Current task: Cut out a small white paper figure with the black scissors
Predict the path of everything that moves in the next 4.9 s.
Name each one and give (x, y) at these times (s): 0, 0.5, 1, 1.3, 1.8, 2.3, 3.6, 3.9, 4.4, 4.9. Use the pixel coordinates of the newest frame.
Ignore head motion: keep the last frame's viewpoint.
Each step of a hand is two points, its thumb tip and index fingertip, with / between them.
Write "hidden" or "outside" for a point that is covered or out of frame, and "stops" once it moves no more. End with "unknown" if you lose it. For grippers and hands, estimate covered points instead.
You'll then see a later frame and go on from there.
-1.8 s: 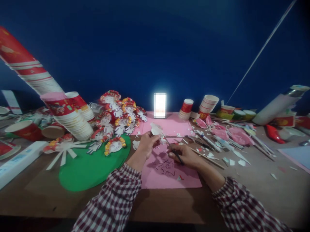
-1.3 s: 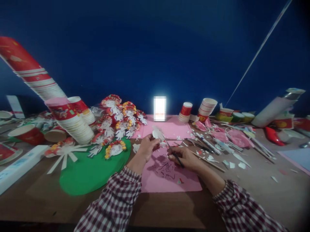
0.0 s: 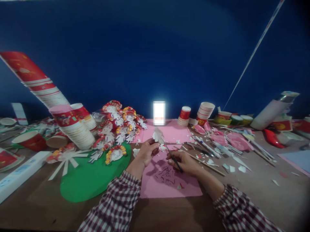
black-handled scissors: (171, 155) (173, 151) (174, 150) (173, 148) (176, 144) stops
right hand: (168, 162)/(168, 162) (168, 156)/(169, 157) (170, 155)/(170, 154) (171, 155)/(172, 154) (175, 151)/(176, 149) stops

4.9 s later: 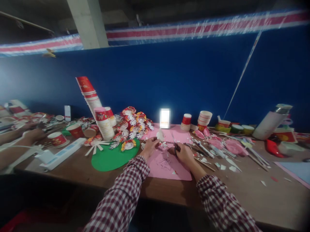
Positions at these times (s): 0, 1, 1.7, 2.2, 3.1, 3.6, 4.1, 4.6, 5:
black-handled scissors: (174, 142) (174, 142) (175, 142) (174, 143) (176, 142) (181, 138) (178, 140) (176, 140) (173, 143)
small white paper figure with red printed side: (160, 135) (160, 136) (161, 135) (160, 136) (165, 135) (169, 144) (169, 145) (166, 144) (165, 144)
left hand: (161, 140)/(159, 140) (161, 140)/(159, 139) (161, 140)/(160, 139) (161, 140)/(160, 139) (163, 139)/(161, 138) (166, 144)/(166, 144) (167, 144)/(167, 145) (166, 142)/(166, 142) (165, 142)/(165, 142)
right hand: (174, 148)/(174, 146) (175, 148)/(175, 147) (175, 148)/(175, 146) (174, 148)/(175, 147) (172, 145)/(174, 143) (175, 141)/(176, 138) (172, 145)/(173, 141) (172, 142)/(170, 142) (169, 147)/(169, 144)

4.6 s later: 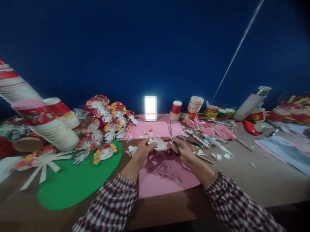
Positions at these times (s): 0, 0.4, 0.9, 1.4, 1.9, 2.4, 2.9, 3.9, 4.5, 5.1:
black-handled scissors: (171, 139) (168, 142) (172, 140) (171, 141) (180, 136) (177, 138) (170, 141) (163, 150) stops
small white paper figure with red printed side: (159, 144) (157, 144) (158, 146) (162, 152) (166, 141) (164, 141) (150, 130) (159, 136) stops
left hand: (159, 142)/(158, 141) (158, 142)/(157, 141) (161, 149)/(161, 144) (164, 153)/(165, 151) (162, 143)/(161, 144) (163, 145)/(160, 146) (149, 136)/(147, 137) (157, 140)/(155, 142) (158, 142)/(156, 144) (158, 141)/(156, 144)
right hand: (168, 143)/(164, 141) (164, 149)/(162, 143) (166, 147)/(165, 140) (166, 152)/(164, 143) (172, 141)/(174, 132) (170, 143)/(172, 133) (165, 149)/(163, 144) (161, 157)/(158, 154) stops

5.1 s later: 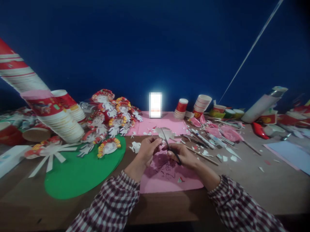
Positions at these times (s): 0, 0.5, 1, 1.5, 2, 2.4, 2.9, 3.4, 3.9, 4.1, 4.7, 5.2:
right hand: (166, 154)/(163, 151) (166, 153)/(163, 152) (166, 155)/(163, 153) (166, 156)/(163, 155) (166, 156)/(164, 156) (166, 156)/(165, 157) (165, 157)/(165, 157) (164, 158)/(166, 158) (164, 158)/(165, 159) (164, 158)/(164, 159) (163, 158)/(166, 160) (164, 157)/(165, 158)

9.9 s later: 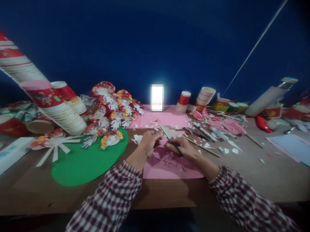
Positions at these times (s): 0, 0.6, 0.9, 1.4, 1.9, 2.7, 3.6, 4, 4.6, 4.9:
black-handled scissors: (170, 140) (169, 140) (169, 139) (170, 138) (170, 139) (181, 127) (182, 129) (180, 129) (182, 127) (182, 127)
small white paper figure with red printed side: (169, 132) (169, 132) (170, 132) (171, 130) (170, 130) (162, 124) (168, 131) (168, 130) (170, 132) (168, 130)
left hand: (165, 133)/(161, 136) (164, 133)/(161, 137) (164, 133)/(161, 137) (166, 132)/(162, 134) (165, 132)/(161, 135) (158, 126)/(156, 129) (168, 133)/(166, 128) (169, 132)/(165, 130) (171, 135)/(168, 131) (168, 134)/(165, 130)
right hand: (166, 146)/(169, 152) (166, 146)/(171, 151) (166, 146)/(171, 151) (168, 146)/(168, 148) (168, 146)/(169, 149) (175, 135)/(174, 129) (177, 136)/(172, 130) (176, 133)/(173, 131) (176, 136)/(174, 129) (176, 135)/(174, 129)

